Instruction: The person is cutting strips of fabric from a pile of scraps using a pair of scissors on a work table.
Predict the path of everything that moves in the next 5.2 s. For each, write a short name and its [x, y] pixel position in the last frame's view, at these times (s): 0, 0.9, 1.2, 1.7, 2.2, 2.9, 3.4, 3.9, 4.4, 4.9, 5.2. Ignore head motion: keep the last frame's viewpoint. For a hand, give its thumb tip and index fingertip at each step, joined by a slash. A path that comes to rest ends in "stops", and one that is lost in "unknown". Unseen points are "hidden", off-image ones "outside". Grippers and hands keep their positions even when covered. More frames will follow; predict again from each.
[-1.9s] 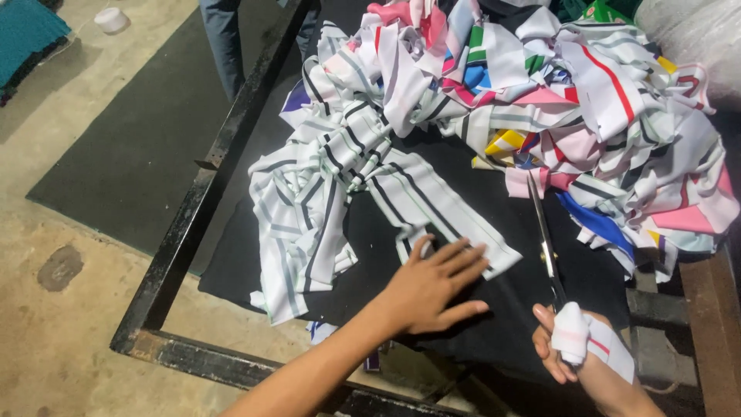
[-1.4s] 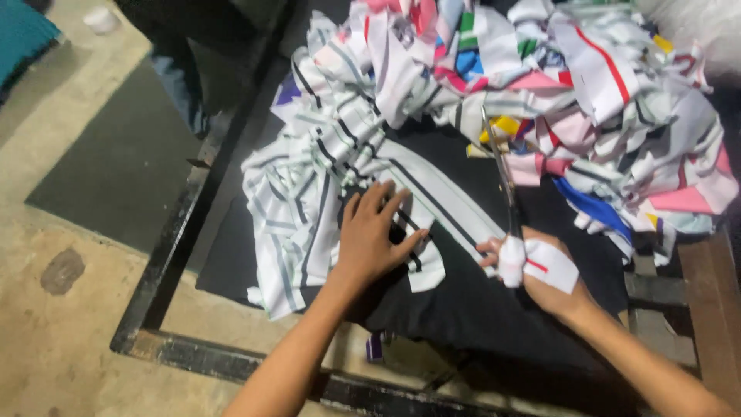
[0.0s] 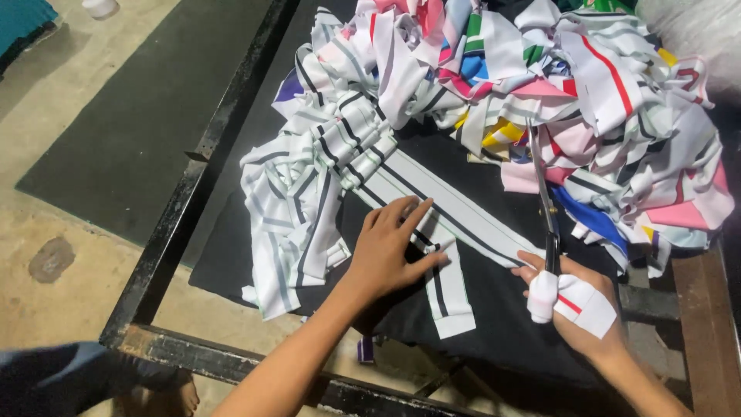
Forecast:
large black-handled scissors: [546, 210] [502, 302] [500, 299] [484, 289] [483, 289] [474, 283] [469, 279] [465, 273] [469, 275] [466, 274] [461, 270]
white fabric strip with black stripes: [421, 206] [430, 220] [427, 222] [421, 217] stops
left hand: [444, 258]/[432, 205] [446, 271]/[406, 193] [445, 272]/[405, 194] [446, 273]/[399, 192] stops
right hand: [524, 279]/[518, 266] [526, 358]/[545, 397] [529, 348]/[555, 385] [505, 339]/[539, 344] [503, 339]/[530, 342] [492, 334]/[535, 360] [485, 326]/[519, 346] [482, 322]/[518, 347] [480, 324]/[526, 351] [476, 322]/[513, 341] [467, 317]/[497, 332]

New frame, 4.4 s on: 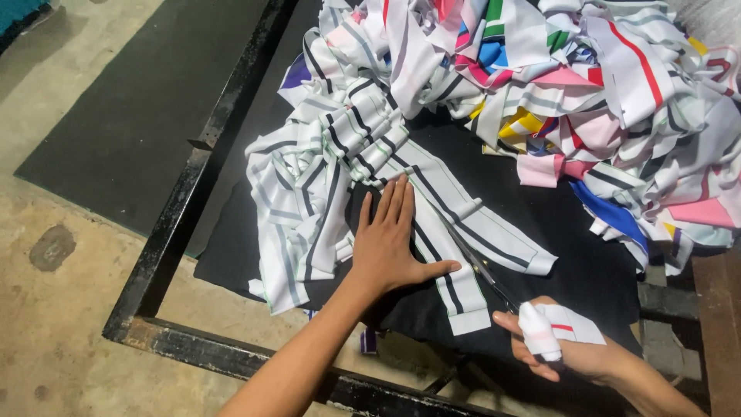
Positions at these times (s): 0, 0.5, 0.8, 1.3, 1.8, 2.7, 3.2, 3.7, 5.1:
large black-handled scissors: [482, 269] [478, 267] [473, 263] [481, 274] [585, 222] [575, 209] [551, 312] [522, 293] [511, 282]
white fabric strip with black stripes: [433, 208] [435, 209] [433, 209] [433, 208] [434, 198] [452, 201] [447, 208] [444, 206] [438, 205]
left hand: [457, 267]/[409, 182] [458, 268]/[410, 182] [458, 269]/[410, 183] [457, 271]/[411, 182] [509, 312]/[506, 254] [491, 273]/[443, 190] [463, 253]/[430, 191] [464, 261]/[425, 187] [463, 263]/[422, 186]
right hand: [493, 318]/[540, 347] [488, 317]/[526, 337] [479, 312]/[509, 327] [508, 328]/[537, 353] [581, 298]/[598, 332] [558, 279]/[560, 287] [686, 359]/[673, 354] [568, 350]/[581, 376] [558, 332]/[574, 398]

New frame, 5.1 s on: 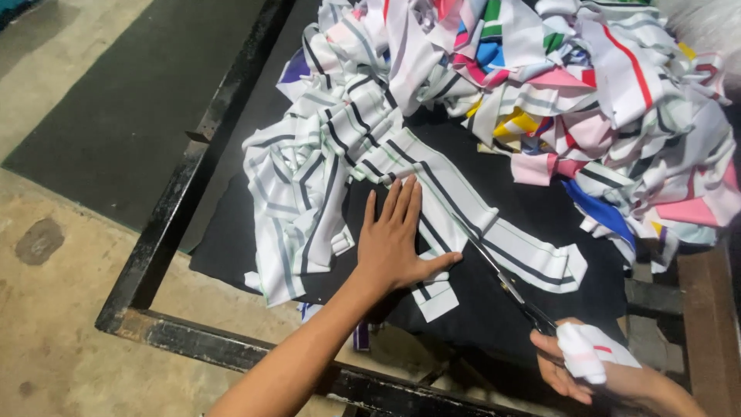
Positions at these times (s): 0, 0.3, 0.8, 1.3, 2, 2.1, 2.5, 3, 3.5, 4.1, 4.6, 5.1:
large black-handled scissors: [506, 283] [507, 287] [505, 282] [502, 287] [494, 275] [492, 273] [492, 271] [488, 269] [485, 262] [482, 260] [486, 266] [545, 289]
left hand: [460, 262]/[421, 185] [462, 261]/[421, 185] [463, 261]/[421, 186] [461, 262]/[421, 186] [461, 262]/[420, 186] [461, 263]/[420, 186] [461, 264]/[420, 186] [460, 264]/[420, 186] [460, 265]/[419, 186] [461, 266]/[419, 187] [460, 265]/[418, 187] [455, 260]/[440, 195]
right hand: [551, 332]/[565, 397] [550, 331]/[569, 391] [524, 335]/[562, 392] [519, 338]/[563, 382] [515, 326]/[555, 374] [512, 324]/[553, 371] [505, 320]/[553, 365] [499, 318]/[549, 357] [496, 311]/[543, 360] [491, 307]/[536, 353] [534, 304]/[534, 370] [583, 351]/[569, 337]

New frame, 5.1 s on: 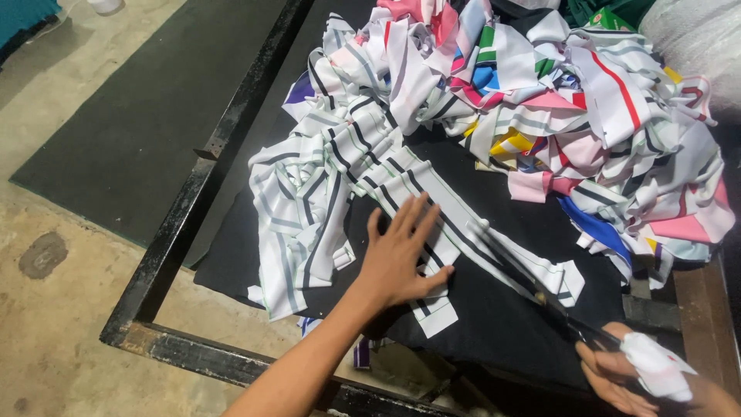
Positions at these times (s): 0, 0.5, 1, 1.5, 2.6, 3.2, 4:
large black-handled scissors: [542, 298] [551, 213] [604, 214] [569, 261] [508, 295] [503, 295] [500, 298]
left hand: [451, 268]/[437, 204] [433, 247]/[434, 222] [438, 269]/[439, 267] [467, 268]/[432, 204] [454, 263]/[414, 197] stops
right hand: [581, 359]/[567, 345] [551, 269]/[536, 281] [568, 274]/[561, 264] [628, 312]/[609, 332] [544, 343]/[570, 366] [534, 347]/[568, 351] [537, 351]/[546, 358]

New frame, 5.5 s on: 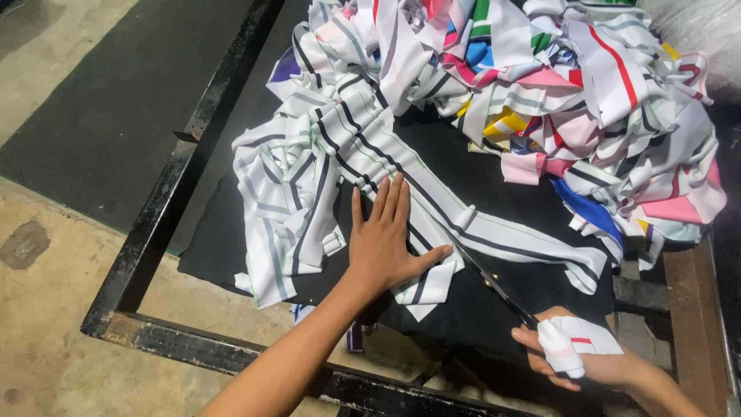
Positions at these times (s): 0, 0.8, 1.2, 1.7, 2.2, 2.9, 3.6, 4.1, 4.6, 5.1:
large black-handled scissors: [490, 280] [483, 272] [481, 269] [477, 266] [477, 263] [470, 257] [466, 251] [512, 287] [547, 200] [614, 213]
left hand: [451, 249]/[406, 179] [451, 251]/[405, 180] [451, 252]/[405, 180] [451, 254]/[405, 181] [451, 254]/[405, 181] [450, 254]/[404, 180] [452, 254]/[401, 175] [408, 222]/[400, 193] [350, 206]/[362, 175] [430, 234]/[424, 204]
right hand: [516, 338]/[538, 340] [506, 328]/[526, 325] [495, 325]/[535, 331] [491, 322]/[543, 331] [488, 320]/[540, 332] [484, 312]/[539, 328] [476, 302]/[535, 320] [548, 342]/[574, 362] [530, 261]/[521, 240] [580, 271]/[576, 269]

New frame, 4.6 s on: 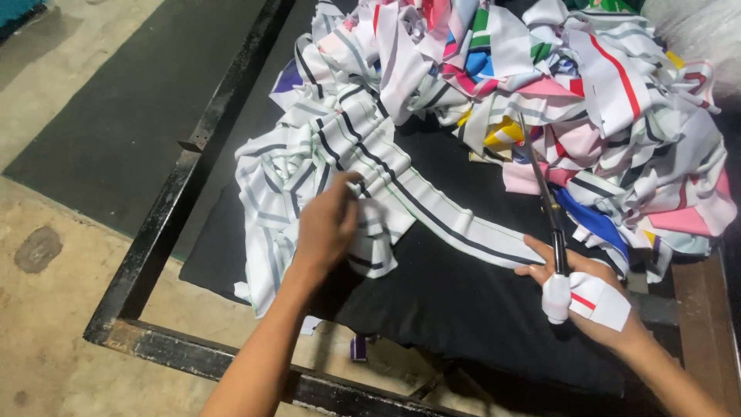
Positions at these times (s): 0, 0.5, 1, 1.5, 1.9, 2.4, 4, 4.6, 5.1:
large black-handled scissors: [550, 208] [620, 222] [606, 223] [578, 228] [590, 232] [566, 238] [496, 327] [480, 316] [481, 316]
white fabric strip with black stripes: [415, 203] [426, 198] [433, 213] [436, 211] [435, 210] [430, 220] [434, 224] stops
left hand: [350, 214]/[362, 184] [431, 242]/[424, 212] [435, 252]/[434, 245] [446, 258]/[449, 218] [430, 266]/[451, 233] [429, 239]/[435, 218] [435, 264]/[422, 193] [435, 268]/[415, 189] [436, 273]/[413, 188]
right hand: [533, 271]/[524, 249] [584, 282]/[580, 279] [569, 288]/[568, 293] [543, 287]/[545, 297] [553, 291]/[548, 298] [542, 307]/[530, 301] [549, 378]/[550, 404] [495, 371]/[523, 402] [493, 369]/[529, 406]

